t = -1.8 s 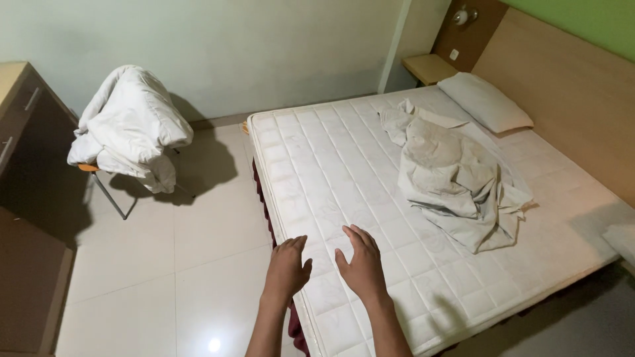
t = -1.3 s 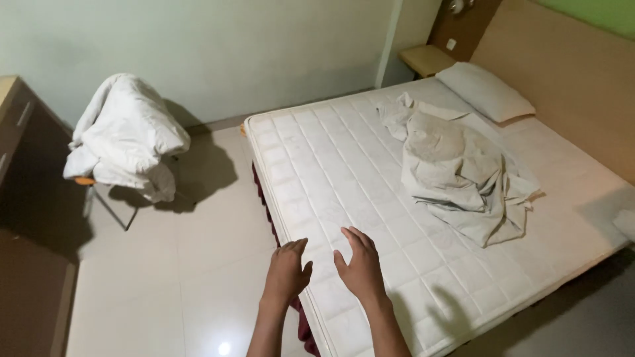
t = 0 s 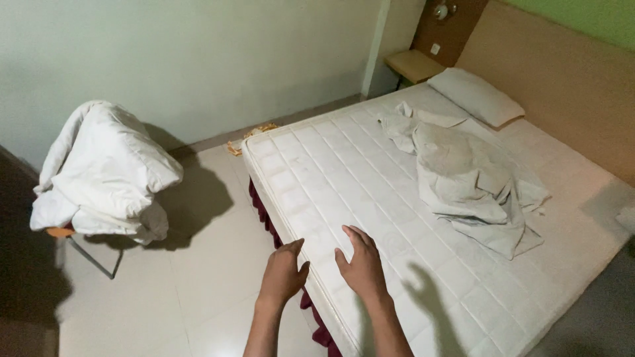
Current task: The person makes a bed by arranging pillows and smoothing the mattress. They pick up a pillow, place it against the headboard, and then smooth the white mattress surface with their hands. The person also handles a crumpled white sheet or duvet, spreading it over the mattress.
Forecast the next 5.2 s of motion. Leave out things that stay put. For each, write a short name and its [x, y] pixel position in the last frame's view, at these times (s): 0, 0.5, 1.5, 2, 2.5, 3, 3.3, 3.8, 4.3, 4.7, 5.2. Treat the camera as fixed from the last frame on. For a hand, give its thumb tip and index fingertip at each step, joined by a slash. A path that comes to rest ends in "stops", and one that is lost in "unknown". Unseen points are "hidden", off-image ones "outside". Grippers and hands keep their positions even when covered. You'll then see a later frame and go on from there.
left hand: [307, 265]/[301, 239] [270, 227]/[271, 204] [262, 181]/[267, 162] [245, 153]/[253, 136] [239, 127]/[246, 111] [242, 110]/[251, 97] [240, 102]/[251, 91] [245, 89]/[254, 74] [259, 94]/[268, 80] [253, 82]/[263, 68] [254, 68]/[264, 55]
right hand: [338, 250]/[346, 226] [304, 223]/[317, 202] [287, 184]/[301, 167] [269, 154]/[282, 141] [264, 128]/[277, 116] [261, 115]/[273, 102] [254, 105]/[267, 94] [260, 89]/[272, 76] [263, 84]/[276, 77] [252, 70]/[264, 64] [257, 57]/[268, 50]

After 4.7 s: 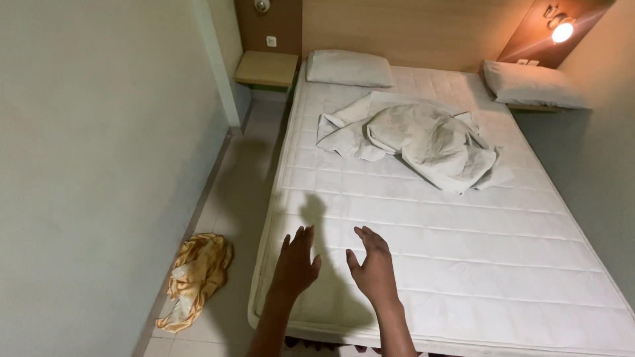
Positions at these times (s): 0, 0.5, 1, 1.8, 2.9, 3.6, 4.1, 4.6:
left hand: [319, 257]/[310, 225] [290, 236]/[281, 206] [258, 216]/[256, 187] [218, 171]/[220, 148] [195, 128]/[201, 109] [213, 112]/[218, 96] [230, 75]/[234, 61] [243, 56]/[246, 42]
right hand: [349, 252]/[357, 229] [314, 224]/[320, 201] [280, 207]/[289, 186] [243, 163]/[253, 147] [205, 121]/[216, 106] [225, 107]/[234, 93] [237, 68]/[247, 55] [250, 45]/[259, 34]

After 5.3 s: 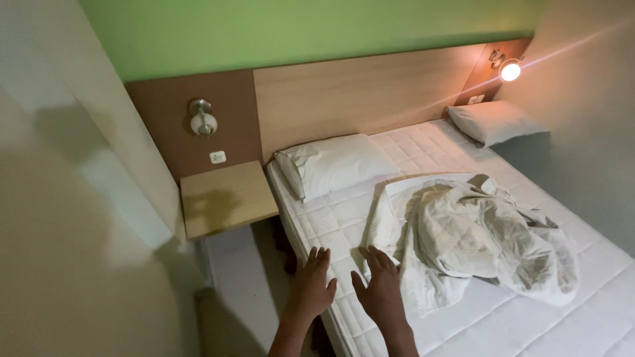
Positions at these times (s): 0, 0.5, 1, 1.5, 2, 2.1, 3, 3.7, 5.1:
white pillow: [335, 165] [335, 165] [335, 165] [335, 165] [335, 165] [335, 165] [335, 165] [335, 165] [347, 170]
left hand: [334, 279]/[326, 250] [295, 230]/[289, 206] [306, 190]/[301, 168] [312, 167]/[315, 148] [328, 159]/[333, 141] [329, 158]/[334, 140] [324, 131]/[328, 118] [328, 130]/[330, 120] [339, 178]/[331, 170]
right hand: [354, 274]/[362, 248] [313, 223]/[321, 201] [321, 182]/[329, 162] [324, 162]/[336, 147] [342, 155]/[355, 143] [343, 151]/[356, 139] [336, 125]/[347, 115] [343, 121]/[353, 114] [347, 170]/[355, 164]

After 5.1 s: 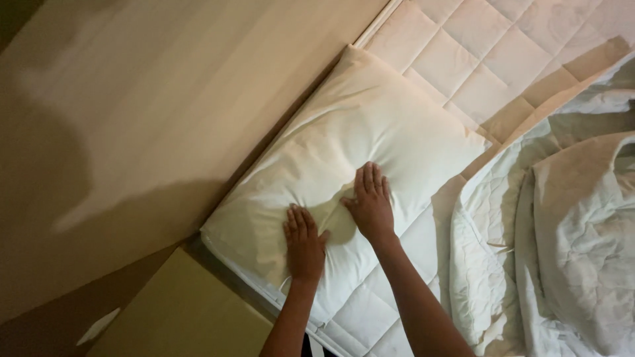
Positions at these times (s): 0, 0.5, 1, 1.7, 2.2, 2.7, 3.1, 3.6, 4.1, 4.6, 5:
white pillow: [342, 178] [331, 177] [312, 200] [294, 226] [247, 273] [276, 255] [259, 261] [231, 270] [253, 195] stops
left hand: [328, 231]/[303, 208] [316, 238]/[308, 218] [282, 266]/[278, 247] [266, 272]/[271, 263] [189, 339]/[194, 325] [243, 310]/[225, 287] [215, 334]/[210, 313] [181, 338]/[175, 320] outside/[162, 349] outside outside
right hand: [342, 200]/[361, 168] [351, 192]/[355, 173] [331, 254]/[331, 210] [316, 245]/[316, 214] [274, 296]/[266, 271] [300, 253]/[288, 231] [280, 255]/[268, 241] [246, 264]/[240, 248] [223, 331]/[215, 300] outside outside

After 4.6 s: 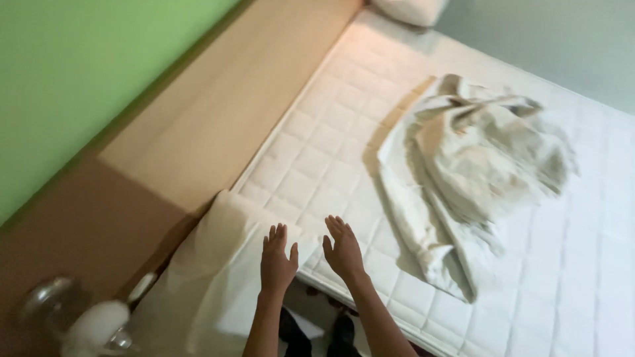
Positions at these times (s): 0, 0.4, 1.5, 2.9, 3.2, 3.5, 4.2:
left hand: [295, 244]/[283, 225] [369, 250]/[365, 226] [467, 257]/[471, 228] [540, 331]/[540, 297] [561, 347]/[555, 312] outside/[601, 346] outside
right hand: [326, 237]/[327, 218] [405, 264]/[419, 245] [491, 274]/[520, 260] outside/[627, 344] outside outside outside

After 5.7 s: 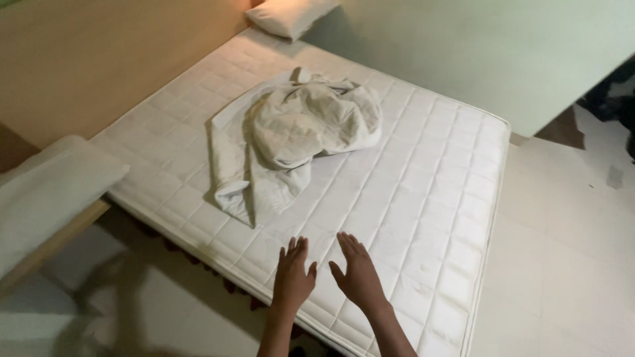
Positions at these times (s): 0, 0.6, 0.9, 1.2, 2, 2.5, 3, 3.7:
left hand: [313, 263]/[303, 238] [318, 279]/[301, 256] [354, 320]/[334, 300] [374, 354]/[350, 338] outside outside outside outside
right hand: [331, 263]/[340, 233] [345, 280]/[349, 248] [379, 313]/[376, 278] [405, 340]/[396, 306] outside outside outside outside

